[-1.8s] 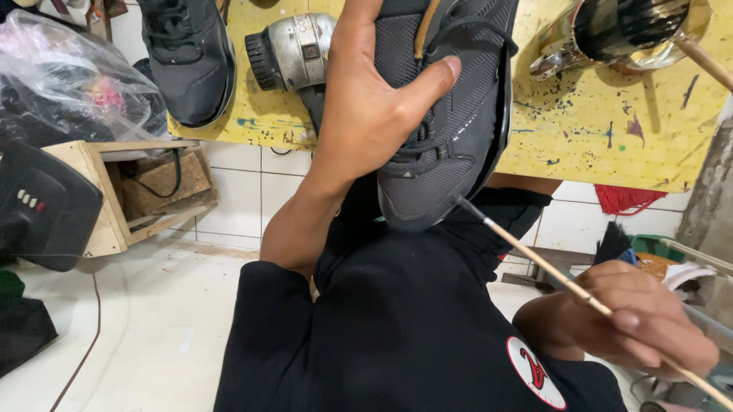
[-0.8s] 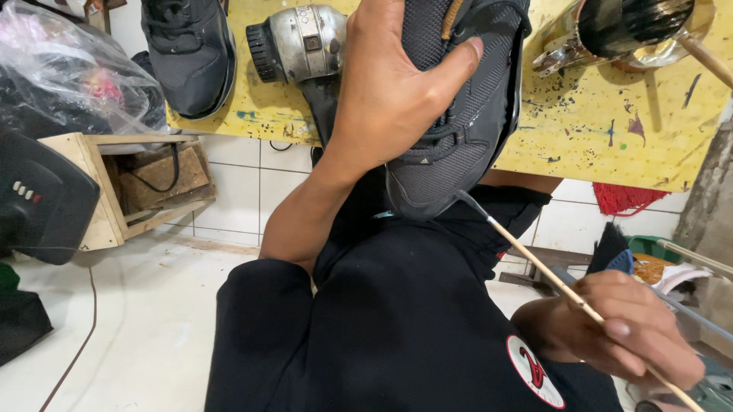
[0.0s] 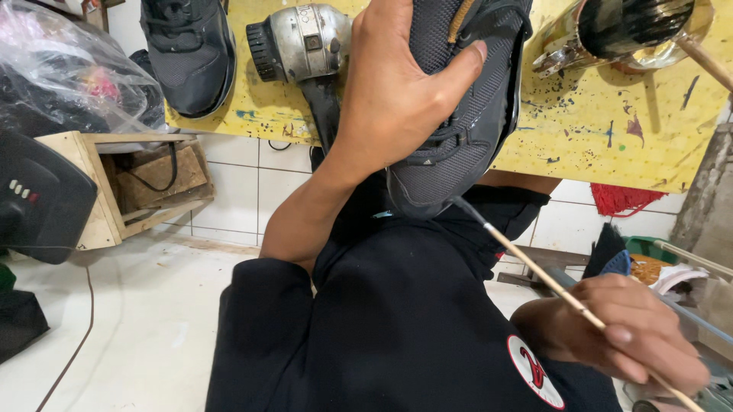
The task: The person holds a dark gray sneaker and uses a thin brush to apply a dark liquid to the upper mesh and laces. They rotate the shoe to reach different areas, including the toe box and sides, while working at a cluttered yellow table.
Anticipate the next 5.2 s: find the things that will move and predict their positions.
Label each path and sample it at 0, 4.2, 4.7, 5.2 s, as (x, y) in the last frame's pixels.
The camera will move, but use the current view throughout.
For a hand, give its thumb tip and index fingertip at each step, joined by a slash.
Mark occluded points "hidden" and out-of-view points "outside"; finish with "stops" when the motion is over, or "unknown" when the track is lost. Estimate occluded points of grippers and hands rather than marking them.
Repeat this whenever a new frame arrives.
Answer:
dark gray sneaker with tan lining: (460, 76) hidden hidden (440, 83)
thin wooden-handled brush: (582, 308) (567, 300) (617, 279) (619, 259)
right hand: (640, 366)/(621, 341) (598, 343)/(587, 316) (671, 338)/(666, 304) (686, 316)/(692, 273)

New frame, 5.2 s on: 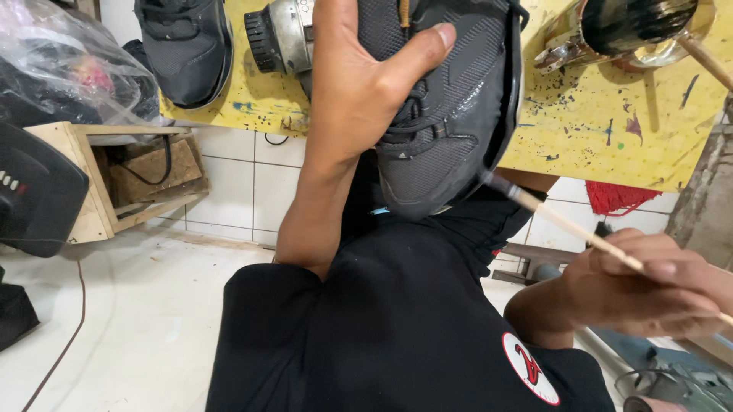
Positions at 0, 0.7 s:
thin wooden-handled brush: (621, 256) (625, 234)
right hand: (687, 313)/(693, 270) (644, 241)/(724, 290)

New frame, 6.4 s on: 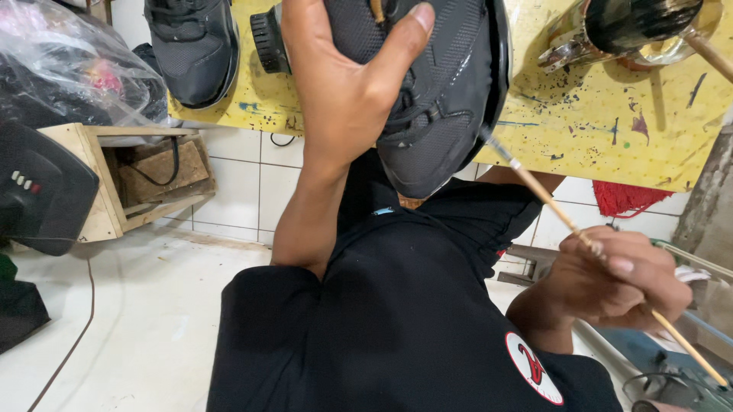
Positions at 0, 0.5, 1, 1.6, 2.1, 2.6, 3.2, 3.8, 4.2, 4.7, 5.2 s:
dark gray sneaker with tan lining: (428, 55) (420, 60) (423, 66) (427, 72) (430, 77) (429, 77) (427, 74) (421, 73) (418, 73) (430, 69) (442, 59)
thin wooden-handled brush: (602, 255) (608, 253) (619, 236) (605, 243) (614, 233) (605, 241) (573, 270) (610, 270) (622, 277) (614, 276) (614, 268)
left hand: (416, 14)/outside (402, 43)/outside (409, 74)/(346, 15) (415, 92)/(363, 43) (418, 97)/(368, 50) (422, 94)/(379, 47) (424, 87)/(387, 42) (411, 83)/(355, 33) (404, 75)/(341, 19) (417, 62)/(357, 3) (434, 31)/outside
right hand: (638, 271)/(620, 266) (643, 273)/(623, 258) (673, 253)/(647, 249) (648, 263)/(622, 249) (660, 272)/(637, 246) (652, 272)/(627, 253) (600, 298)/(581, 274) (663, 294)/(637, 289) (683, 312)/(644, 291) (671, 309)/(650, 296) (664, 303)/(641, 287)

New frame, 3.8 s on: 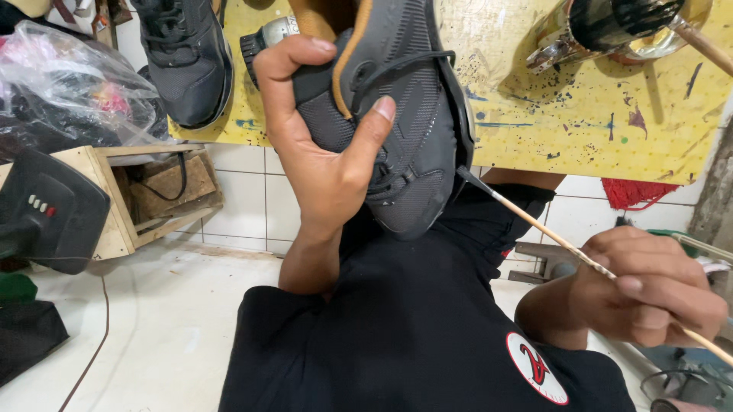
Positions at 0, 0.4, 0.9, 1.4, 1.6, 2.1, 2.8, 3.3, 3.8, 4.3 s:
dark gray sneaker with tan lining: (393, 92) (390, 91) (401, 87) (414, 76) (412, 68) (409, 64) (409, 64) (415, 58) stops
thin wooden-handled brush: (605, 271) (619, 277) (609, 277) (609, 269) (609, 276) (614, 256) (603, 264) (592, 282) (631, 227) (625, 236)
left hand: (385, 101)/(325, 59) (377, 94)/(310, 47) (389, 80)/(325, 31) (404, 50)/outside (399, 47)/outside (387, 43)/outside (395, 41)/outside (404, 23)/outside (415, 24)/outside (418, 22)/outside
right hand: (658, 294)/(634, 289) (682, 311)/(643, 291) (666, 309)/(646, 296) (661, 303)/(638, 287) (671, 304)/(640, 286) (669, 283)/(637, 268) (652, 282)/(630, 273) (630, 298)/(607, 291) (679, 272)/(661, 244) (665, 286)/(649, 252)

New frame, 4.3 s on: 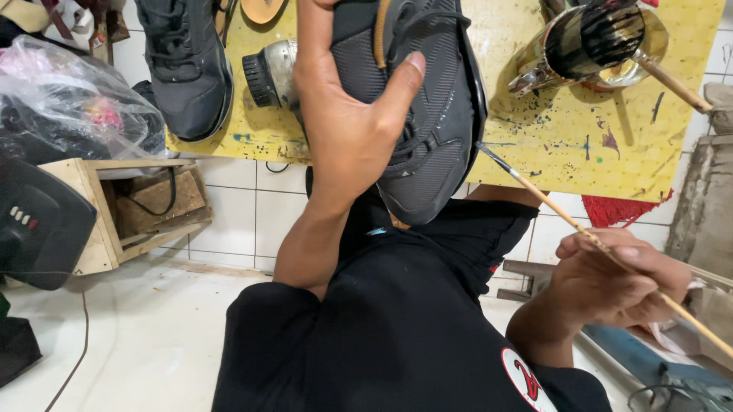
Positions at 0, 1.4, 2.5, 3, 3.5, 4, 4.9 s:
dark gray sneaker with tan lining: (412, 78) (396, 59) (403, 59) (425, 81) (449, 93) (452, 85) (457, 82)
thin wooden-handled brush: (602, 247) (504, 306) (513, 303) (606, 278) (636, 271) (669, 270) outside
left hand: (413, 49)/outside (387, 20)/outside (395, 18)/outside (433, 40)/(409, 21) (494, 95)/(469, 81) (422, 147)/(488, 76) (505, 117)/(506, 56)
right hand: (640, 293)/(624, 262) (524, 327)/(518, 317) (523, 316)/(519, 308) (640, 321)/(627, 293) (669, 304)/(657, 278) (716, 307)/(699, 285) outside

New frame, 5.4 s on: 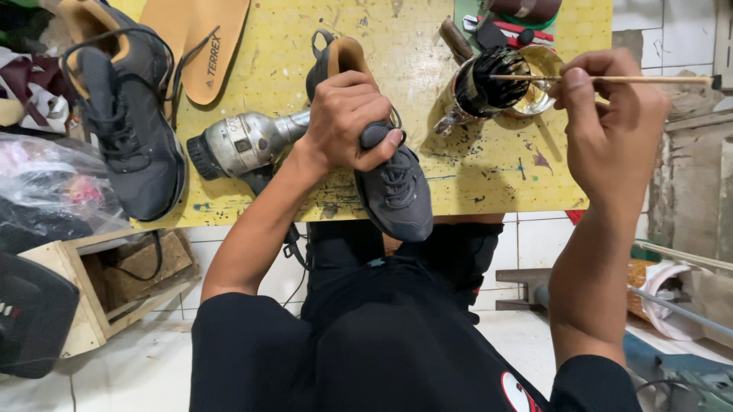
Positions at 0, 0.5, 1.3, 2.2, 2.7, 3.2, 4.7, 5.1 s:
dark gray sneaker with tan lining: (372, 140) (355, 100) (291, 55) (307, 77) (306, 76) (308, 77) (308, 84) (310, 84)
thin wooden-handled brush: (601, 79) (559, 91) (592, 110) (630, 152) (464, 267) (431, 238) (447, 246) (466, 239)
left hand: (401, 131)/(378, 126) (376, 58)/(350, 60) outside/(293, 9) outside outside outside outside/(321, 23) (382, 2)/(321, 27)
right hand: (575, 64)/(564, 73) (541, 83)/(536, 88) (641, 98)/(626, 109) (655, 206)/(660, 192) (488, 305)/(487, 295) (437, 263)/(444, 251) (447, 286)/(468, 267) (477, 270)/(482, 258)

